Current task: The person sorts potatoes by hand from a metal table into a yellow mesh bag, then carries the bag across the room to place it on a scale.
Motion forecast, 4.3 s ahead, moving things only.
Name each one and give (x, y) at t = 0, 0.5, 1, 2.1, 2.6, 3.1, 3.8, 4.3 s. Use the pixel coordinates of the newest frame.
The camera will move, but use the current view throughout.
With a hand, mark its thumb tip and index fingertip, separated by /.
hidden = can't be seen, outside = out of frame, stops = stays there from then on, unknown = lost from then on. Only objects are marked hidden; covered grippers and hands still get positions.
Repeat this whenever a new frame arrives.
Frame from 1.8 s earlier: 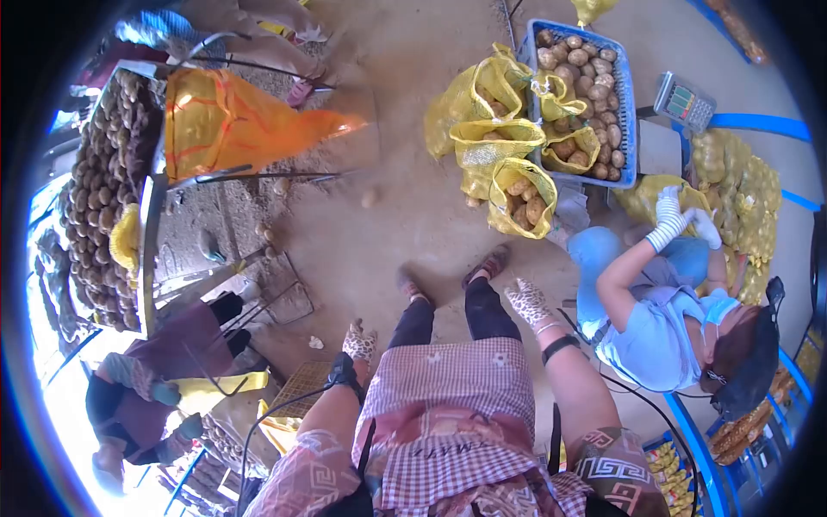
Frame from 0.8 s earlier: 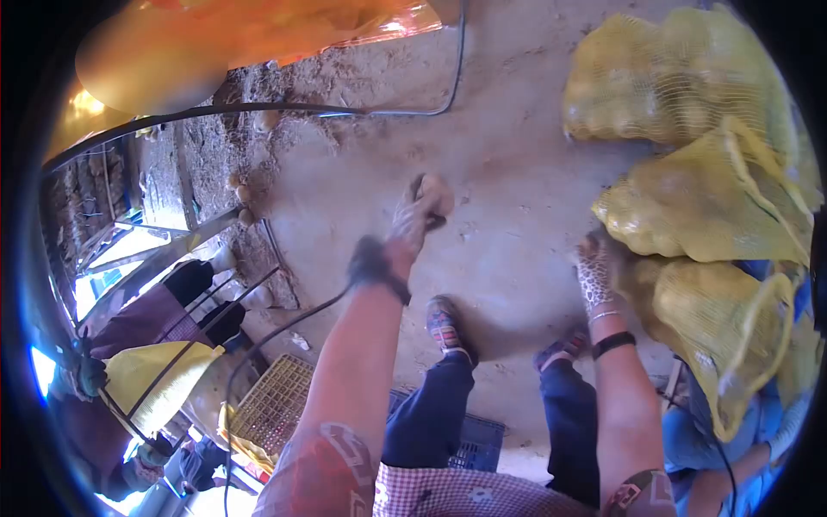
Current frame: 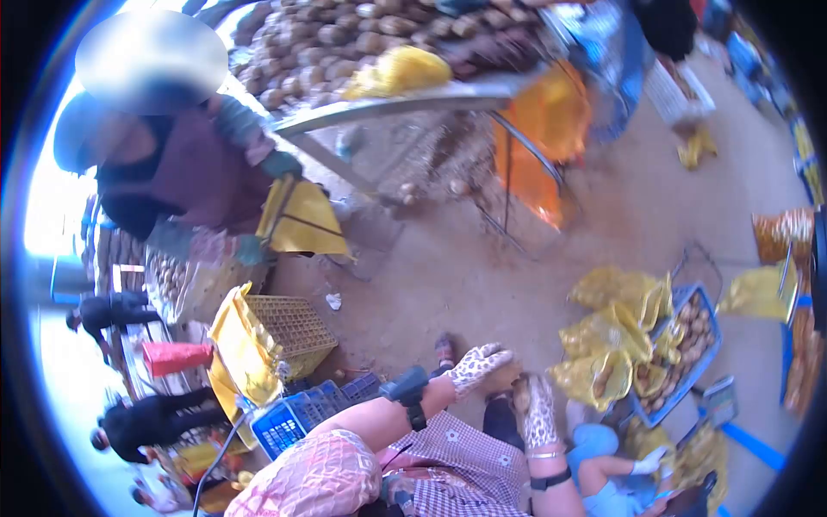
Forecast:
crumpled yellow mesh bag: (398, 72) (398, 72) (398, 72) (398, 72) (398, 72) (398, 72) (398, 72) (413, 81)
large oval potato: (499, 376) (337, 377) (276, 352) (231, 241) (235, 210) hidden hidden hidden
small round potato: (522, 393) (322, 356) (243, 333) (218, 228) (228, 206) (210, 169) hidden hidden
left hand: (504, 365)/(505, 351) (329, 352)/(350, 351) (265, 331)/(276, 322) (222, 237)/(231, 224) (227, 212)/(235, 202) (212, 182)/(224, 168) (330, 101)/(339, 64) (408, 94)/(412, 90)
right hand: (516, 383)/(522, 374) (333, 369)/(341, 342) (260, 346)/(259, 320) (300, 203)/(307, 205) (321, 194)/(328, 195) (255, 164)/(265, 171) (562, 112)/(562, 118) (503, 34)/(508, 27)

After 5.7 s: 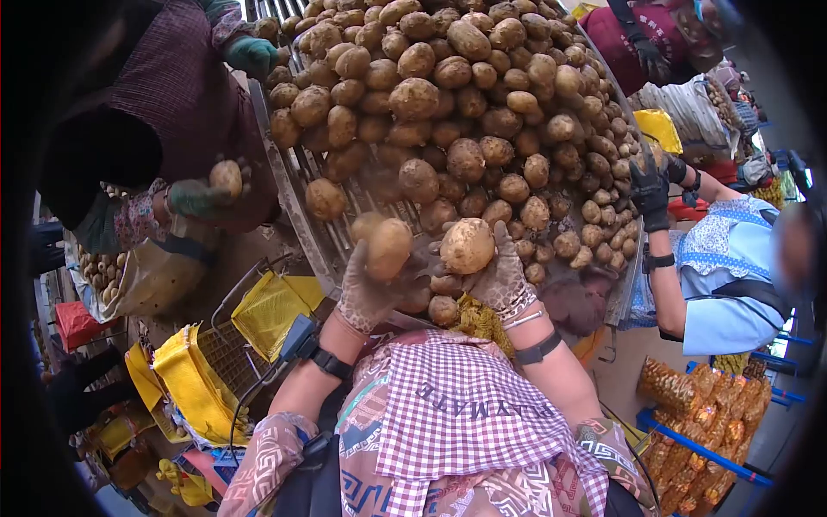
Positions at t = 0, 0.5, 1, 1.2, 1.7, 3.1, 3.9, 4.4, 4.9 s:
oval potato: (388, 248) (328, 287) (248, 314) hidden hidden hidden hidden hidden hidden
oval potato: (467, 246) (365, 288) (276, 316) hidden hidden hidden hidden hidden hidden
brown potato: hidden hidden (418, 177) (417, 180) (397, 246) (322, 422) hidden hidden hidden
round muddy potato: hidden hidden hidden hidden hidden hidden (236, 344) (262, 318) (220, 369)
left hand: (361, 242)/(405, 235) (298, 291)/(338, 265) (239, 303)/(257, 291) (279, 287)/(291, 284) (308, 286)/(310, 271) (293, 414)/(306, 403) (275, 431)/(265, 427) (276, 410)/(272, 409) (282, 415)/(276, 411)
right hand: (507, 218)/(449, 227) (366, 312)/(358, 258) (411, 203)/(426, 159) (412, 206)/(424, 162) (392, 274)/(402, 220) (387, 422)/(376, 405) (276, 396)/(279, 377) (272, 318)/(275, 300) (244, 352)/(237, 353)

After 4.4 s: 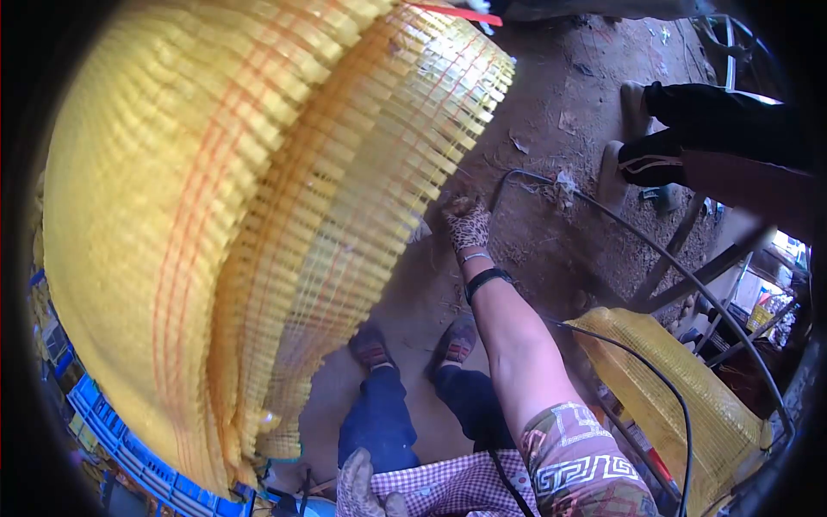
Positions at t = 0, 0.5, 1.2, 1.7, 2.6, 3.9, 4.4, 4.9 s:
round muddy potato: (459, 206) (477, 423) hidden hidden hidden hidden hidden hidden
large muddy potato: hidden hidden (735, 464) (735, 464) (735, 464) (730, 496) (710, 516) outside
right hand: (445, 211)/(480, 198) (499, 338)/(442, 286) unknown

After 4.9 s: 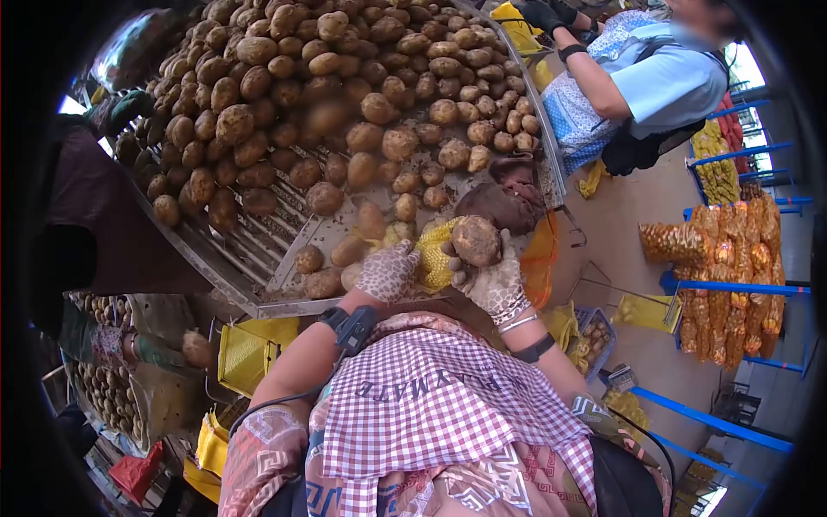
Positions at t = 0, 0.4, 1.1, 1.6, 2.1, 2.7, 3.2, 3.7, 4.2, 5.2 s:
large muddy potato: (476, 240) (430, 248) (447, 247) (444, 244) (482, 211) (355, 254) (238, 354) hidden hidden hidden
pale potato: hidden hidden hidden hidden hidden (396, 146) (396, 146) (398, 146) (389, 149) (330, 305)
brown potato: hidden hidden hidden hidden hidden (359, 170) (359, 170) (359, 170) (359, 170) (334, 259)
left hand: (414, 273)/(414, 252) (407, 267)/(408, 253) (403, 267)/(407, 256) (401, 265)/(406, 255) (406, 270)/(404, 252) (324, 298)/(337, 222) (242, 362)/(221, 347) (241, 337)/(243, 326) (331, 175)/(355, 169) (288, 266)/(326, 252)
right hand: (505, 226)/(459, 228) (428, 253)/(435, 228) (442, 248)/(450, 219) (444, 257)/(443, 225) (477, 230)/(479, 191) (354, 289)/(348, 219) (337, 247)/(330, 243) (382, 117)/(398, 96) (396, 126)/(383, 126) (375, 167)/(370, 146)

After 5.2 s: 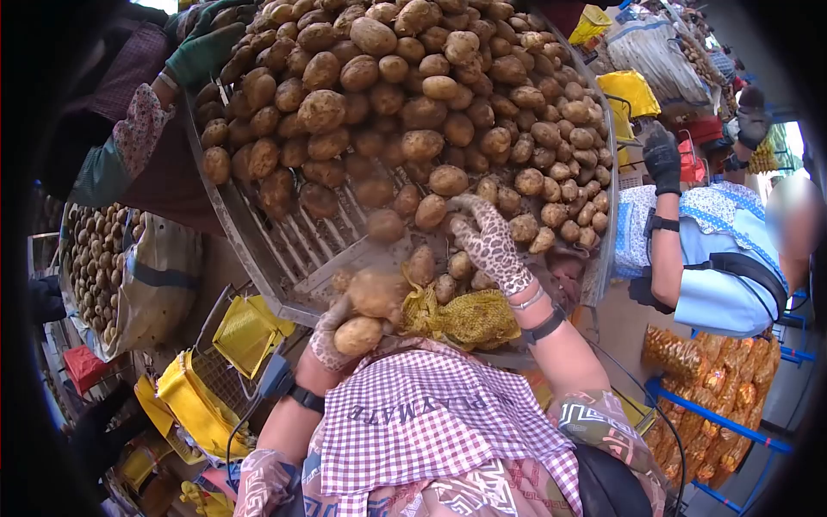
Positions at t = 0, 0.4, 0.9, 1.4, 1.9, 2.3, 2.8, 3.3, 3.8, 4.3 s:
pale potato: (358, 336) (249, 350) hidden hidden hidden hidden hidden hidden hidden hidden
brown potato: (376, 292) (240, 331) hidden hidden hidden hidden hidden hidden hidden hidden
long oval potato: (448, 180) (445, 178) (340, 308) (342, 328) (296, 354) (248, 344) hidden hidden hidden hidden
round brown potato: (385, 226) (385, 226) (382, 227) (384, 233) (287, 318) (257, 326) hidden hidden hidden hidden
pale round potato: (387, 316) (387, 316) (387, 316) (387, 316) (387, 316) (387, 316) (387, 316) (382, 286) (365, 294) (358, 313)
brown potato: hidden hidden hidden hidden (427, 214) (427, 214) (427, 214) (418, 173) (386, 250) (364, 269)
round tan potato: hidden hidden hidden hidden hidden hidden hidden (473, 148) (473, 148) (475, 176)
left hand: (333, 293)/(373, 289) (226, 339)/(242, 327) (295, 289)/(339, 277) (314, 294)/(346, 285) (260, 326)/(290, 304) (225, 338)/(238, 330) (236, 344)/(257, 334) (362, 254)/(387, 257) (357, 248)/(391, 245) (328, 256)/(390, 252)
right hand: (454, 228)/(456, 202) (433, 188)/(457, 157) (371, 275)/(369, 231) (386, 224)/(365, 226) (381, 303)/(376, 268) (448, 269)/(446, 256) (424, 234)/(432, 196) (409, 211)/(419, 172) (409, 216)/(416, 199) (494, 163)/(473, 161)

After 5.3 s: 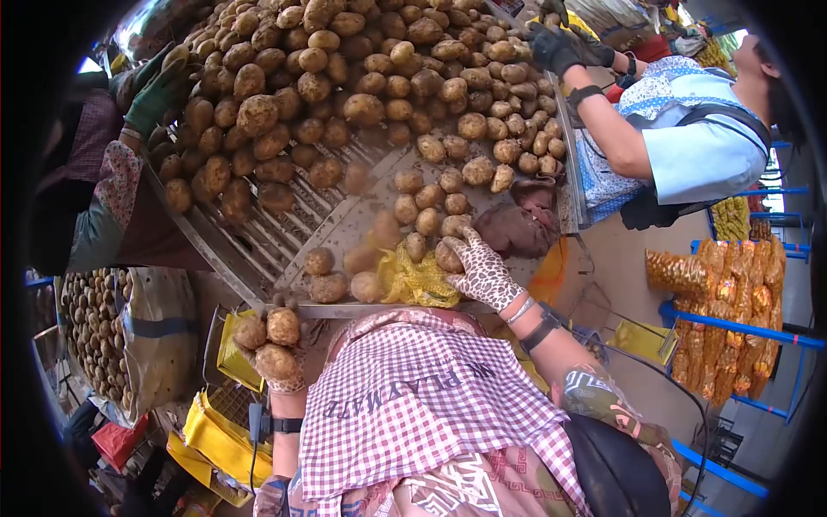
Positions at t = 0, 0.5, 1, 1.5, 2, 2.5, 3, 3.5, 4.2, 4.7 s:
pale round potato: (275, 363) (242, 371) hidden hidden hidden hidden hidden hidden hidden hidden
brown potato: (249, 332) (218, 361) hidden hidden hidden hidden hidden hidden hidden hidden
round tan potato: (283, 326) (240, 351) hidden hidden hidden hidden hidden hidden hidden hidden
round brown potato: (451, 255) (447, 247) (542, 247) hidden hidden hidden hidden hidden hidden hidden
left hand: (236, 338)/(263, 306) (204, 371)/(219, 349) (266, 353)/(264, 343) (261, 351)/(260, 345) (259, 349)/(253, 341) (329, 290)/(328, 272) (338, 287)/(336, 270) (497, 371)/(520, 358) (518, 332)/(520, 321) (523, 324)/(521, 318)
right hand: (451, 274)/(452, 236) (439, 262)/(461, 229) (526, 263)/(555, 241) (559, 278)/(569, 278) (605, 199)/(586, 193) (352, 214)/(352, 183) (477, 320)/(478, 312) (562, 339)/(572, 340) (560, 288)/(559, 286) (563, 287)/(562, 288)

